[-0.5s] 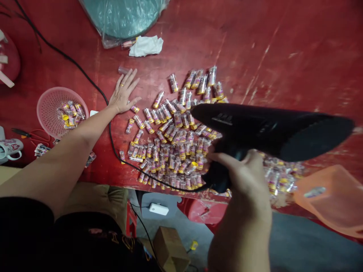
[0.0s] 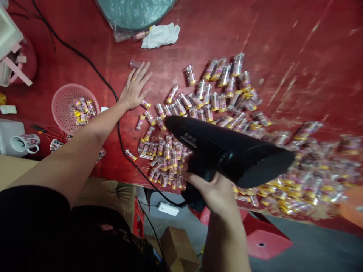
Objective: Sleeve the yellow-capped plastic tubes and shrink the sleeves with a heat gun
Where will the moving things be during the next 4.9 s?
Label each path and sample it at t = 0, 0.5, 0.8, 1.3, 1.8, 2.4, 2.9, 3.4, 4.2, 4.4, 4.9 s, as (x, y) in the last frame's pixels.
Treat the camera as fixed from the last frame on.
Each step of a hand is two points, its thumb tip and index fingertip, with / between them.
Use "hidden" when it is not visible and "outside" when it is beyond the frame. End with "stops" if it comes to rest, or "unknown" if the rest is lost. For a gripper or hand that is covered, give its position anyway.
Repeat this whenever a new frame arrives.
black heat gun: (224, 157) (193, 160) (208, 156) (253, 152) (272, 144) (284, 181) (342, 246) (338, 259) (292, 243) (283, 236) (307, 241)
pile of yellow-capped plastic tubes: (187, 121) (187, 121) (187, 121) (187, 121) (187, 121) (187, 121) (220, 146) (232, 153) (247, 170) (240, 165) (220, 156)
left hand: (150, 91)/(156, 73) (152, 91)/(157, 74) (152, 92)/(157, 75) (153, 92)/(159, 74) (152, 93)/(158, 74) (150, 91)/(156, 73) (194, 130)/(208, 121) (230, 175)/(255, 163) (196, 137)/(210, 120) (181, 141)/(190, 122) (141, 147)/(145, 135)
right hand: (182, 174)/(187, 171) (170, 179)/(176, 177) (174, 174)/(180, 172) (198, 164)/(210, 160) (216, 160)/(228, 153) (217, 182)/(233, 180) (269, 247)/(282, 237) (269, 262)/(278, 253) (236, 225)/(238, 215) (231, 221)/(233, 211) (236, 217)/(243, 212)

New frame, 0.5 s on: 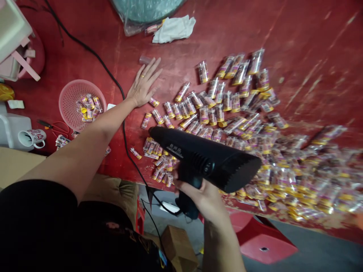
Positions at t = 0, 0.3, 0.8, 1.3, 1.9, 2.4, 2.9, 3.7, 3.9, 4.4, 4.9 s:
black heat gun: (203, 162) (219, 157) (272, 156) (295, 149) (305, 188) outside outside (306, 252) (297, 244) (324, 251) (212, 240)
pile of yellow-capped plastic tubes: (196, 121) (196, 121) (196, 121) (196, 121) (196, 121) (234, 148) (245, 156) (262, 174) (255, 169) (232, 159) (232, 159)
left hand: (161, 89)/(167, 71) (162, 89)/(167, 71) (162, 89)/(169, 70) (161, 90)/(168, 70) (159, 88)/(166, 69) (203, 130)/(218, 121) (239, 178)/(268, 167) (206, 138)/(222, 120) (190, 141)/(200, 121) (147, 146)/(152, 133) (140, 142)/(140, 133)
right hand: (177, 179)/(184, 178) (182, 175)/(188, 173) (209, 166)/(221, 162) (229, 163)/(242, 156) (229, 185)/(244, 184) (283, 255)/(298, 246) (280, 270)/(290, 262) (245, 230)/(247, 219) (241, 226)/(242, 215) (247, 222)/(254, 217) (180, 239)/(183, 224)

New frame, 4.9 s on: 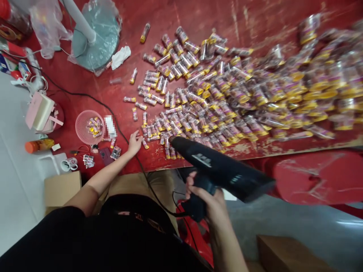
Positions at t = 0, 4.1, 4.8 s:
black heat gun: (218, 172) hidden outside
left hand: (142, 135)/(139, 129) (120, 145)/(119, 139) (122, 145)/(121, 139)

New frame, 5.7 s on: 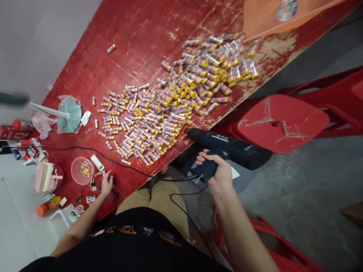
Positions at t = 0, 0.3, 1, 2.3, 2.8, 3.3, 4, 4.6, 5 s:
black heat gun: (226, 150) (204, 148) (188, 136) (161, 162) hidden hidden (157, 159) (162, 157) (171, 164)
pile of yellow-capped plastic tubes: (139, 125) (139, 125) (139, 125) (139, 125) (139, 125) (137, 137) (132, 137) (137, 134) (138, 135)
left hand: (113, 174)/(113, 170) (116, 175)/(116, 170) (116, 176)/(116, 172) (137, 162)/(125, 153) (140, 169)/(125, 155) (139, 162)/(138, 150) (126, 155)/(122, 143) (137, 139)/(136, 129) (152, 153)/(155, 142)
right hand: (203, 155)/(209, 152) (187, 160)/(188, 154) (167, 149)/(173, 145) (147, 181)/(153, 175) unknown

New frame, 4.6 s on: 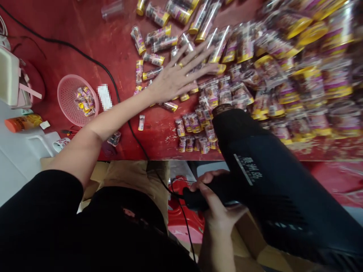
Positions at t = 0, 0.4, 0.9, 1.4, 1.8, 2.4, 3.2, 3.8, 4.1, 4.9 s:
black heat gun: (275, 189) (295, 219) (242, 190) (235, 175) (225, 181) (223, 188) (265, 233) (241, 220) (237, 214) (238, 214)
pile of yellow-capped plastic tubes: (201, 76) (206, 80) (206, 81) (195, 79) (194, 81) (192, 82) (210, 82) (214, 88) (216, 87) (236, 83)
left hand: (202, 89)/(214, 61) (211, 135)/(231, 115) (161, 122)/(163, 98) (161, 133)/(152, 107) (164, 122)/(155, 96) (160, 122)/(154, 94) (182, 141)/(194, 110) (181, 154)/(199, 130) (177, 154)/(200, 130) (204, 151)/(208, 127)
right hand: (195, 181)/(211, 178) (210, 203)/(225, 201) (187, 186)/(198, 181) (182, 178)/(195, 173) (179, 189)/(187, 184) (178, 192)/(187, 186) (201, 216)/(210, 215) (209, 220)/(210, 209) (210, 218)/(209, 207) (215, 214)/(212, 203)

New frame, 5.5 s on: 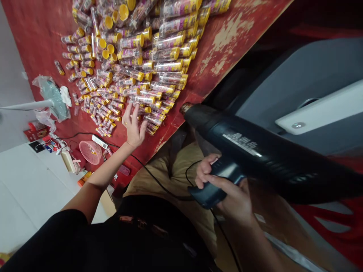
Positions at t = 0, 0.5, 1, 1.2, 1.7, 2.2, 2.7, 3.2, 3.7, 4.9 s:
black heat gun: (255, 157) (231, 141) (185, 134) (183, 119) (178, 121) (177, 125) (168, 147) hidden hidden (165, 150)
pile of yellow-capped plastic tubes: (125, 87) (125, 90) (115, 98) (115, 98) (125, 96) (125, 97) (121, 98) (117, 102) (124, 99) (117, 102)
left hand: (147, 125)/(137, 104) (145, 112)/(141, 93) (117, 120)/(106, 108) (130, 107)/(121, 88) (128, 115)/(128, 101) (127, 145)/(119, 135) (128, 132)/(120, 121) (125, 141)/(113, 133) (159, 143)/(161, 127) (127, 138)/(116, 127)
right hand: (202, 175)/(209, 164) (184, 164)/(193, 157) (155, 159)/(161, 149) (153, 153)/(163, 143) (150, 151)/(161, 142) (148, 157)/(159, 148) (145, 168)/(156, 161) unknown

